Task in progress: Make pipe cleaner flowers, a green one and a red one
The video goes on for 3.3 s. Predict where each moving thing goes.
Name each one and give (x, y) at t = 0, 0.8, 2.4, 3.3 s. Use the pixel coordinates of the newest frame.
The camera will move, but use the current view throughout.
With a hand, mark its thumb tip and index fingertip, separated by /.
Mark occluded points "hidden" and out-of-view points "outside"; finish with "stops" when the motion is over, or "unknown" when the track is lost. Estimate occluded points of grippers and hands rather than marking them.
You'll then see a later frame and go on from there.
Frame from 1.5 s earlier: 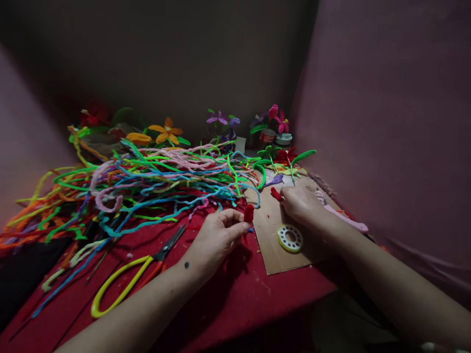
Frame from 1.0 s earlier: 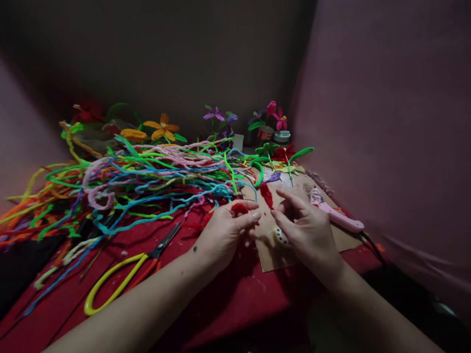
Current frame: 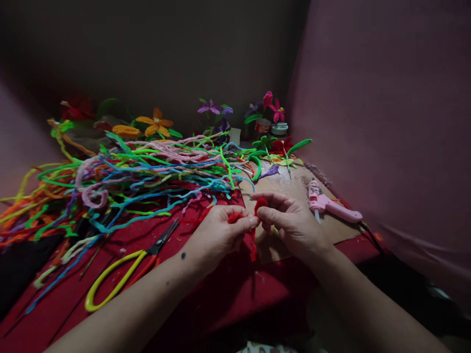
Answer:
red pipe cleaner petal: (234, 217) (237, 219) (210, 205) (170, 206)
red pipe cleaner petal: (261, 205) (259, 214) (230, 196) (200, 191)
pink hot glue gun: (327, 204) (327, 204) (363, 173) (268, 226)
left hand: (261, 217)/(251, 232) (260, 222)/(253, 232) (231, 207)/(233, 219) (198, 201)/(197, 208)
right hand: (258, 209)/(257, 204) (259, 210)/(258, 206) (344, 192)/(346, 185) (267, 242)/(258, 235)

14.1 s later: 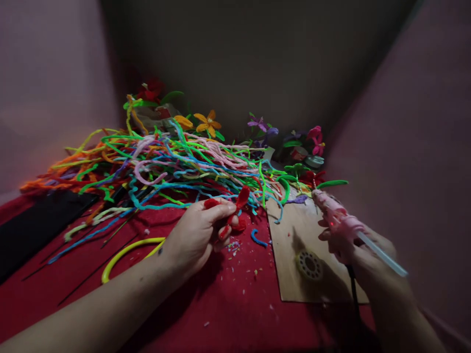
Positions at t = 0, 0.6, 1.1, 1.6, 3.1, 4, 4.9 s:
red pipe cleaner petal: (211, 204) (216, 207) (232, 223) (233, 221) (256, 218) (257, 221) (257, 223)
red pipe cleaner petal: (243, 197) (250, 202) (267, 219) (264, 219) (277, 220) (268, 223) (266, 223)
pink hot glue gun: (340, 222) (343, 240) (352, 249) stops
left hand: (238, 208)/(232, 214) (243, 214)/(237, 216) (258, 228)/(253, 236) (257, 230)/(254, 235) (251, 233)/(252, 226) (257, 230)/(249, 239) (258, 232)/(251, 238)
right hand: (326, 231)/(325, 224) (349, 248)/(343, 237) (279, 248)/(271, 241) (252, 247)/(246, 251) (275, 216)/(276, 220) (269, 224)/(265, 224) (267, 226)/(263, 224)

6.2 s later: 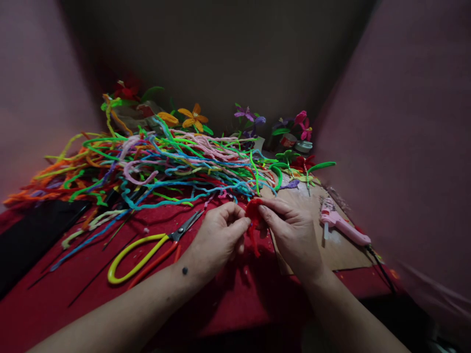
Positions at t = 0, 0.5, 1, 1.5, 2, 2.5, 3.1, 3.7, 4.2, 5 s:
red pipe cleaner petal: (252, 209) (249, 205) (251, 206) (247, 215) (246, 214) (247, 213) (247, 211) (246, 182) (247, 199) (244, 202)
red pipe cleaner petal: (257, 208) (254, 204) (255, 205) (250, 215) (249, 214) (249, 214) (250, 212) (250, 183) (251, 199) (247, 203)
left hand: (252, 218)/(246, 225) (250, 213)/(245, 217) (251, 213)/(247, 212) (246, 210)/(247, 210) (239, 209)/(242, 212) (238, 208)/(242, 210) (238, 209)/(241, 210) (230, 189)/(223, 177) (236, 203)/(236, 197) (234, 202)/(234, 203)
right hand: (260, 209)/(253, 203) (251, 219)/(249, 218) (250, 220)/(242, 222) (248, 228)/(246, 237) (249, 221)/(250, 237) (256, 216)/(256, 216) (256, 220)/(259, 218) (264, 196)/(262, 195) (266, 211)/(262, 207) (260, 213)/(254, 212)

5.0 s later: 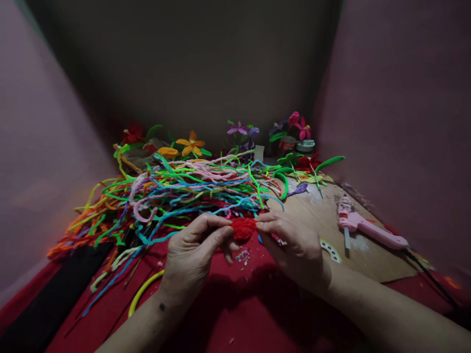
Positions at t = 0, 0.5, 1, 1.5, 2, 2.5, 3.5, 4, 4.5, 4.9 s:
red pipe cleaner petal: (243, 227) (255, 207) (261, 201) (268, 198) (265, 203) (263, 208) (257, 211) (264, 210) (259, 204) (251, 213)
red pipe cleaner petal: (247, 227) (256, 207) (263, 201) (269, 198) (267, 203) (265, 208) (259, 211) (266, 211) (260, 204) (251, 213)
red pipe cleaner petal: (239, 235) (239, 235) (241, 233) (237, 205) (255, 203) (256, 207) (252, 212) (261, 212) (257, 205) (249, 214)
left hand: (233, 229)/(233, 230) (226, 218)/(227, 221) (230, 238)/(228, 238) (237, 223)/(230, 230) (262, 222)/(257, 228) (262, 224)/(256, 231) (250, 228)/(252, 231) (248, 233)/(253, 231) (248, 222)/(243, 225) (246, 221)/(240, 214)
right hand: (262, 234)/(254, 236) (260, 222)/(261, 210) (263, 218)/(268, 206) (265, 213)/(268, 200) (264, 216)/(267, 205) (261, 217)/(261, 215) (260, 229)/(246, 215) (256, 229)/(250, 216) (256, 223)/(251, 221) (253, 231)/(248, 236)

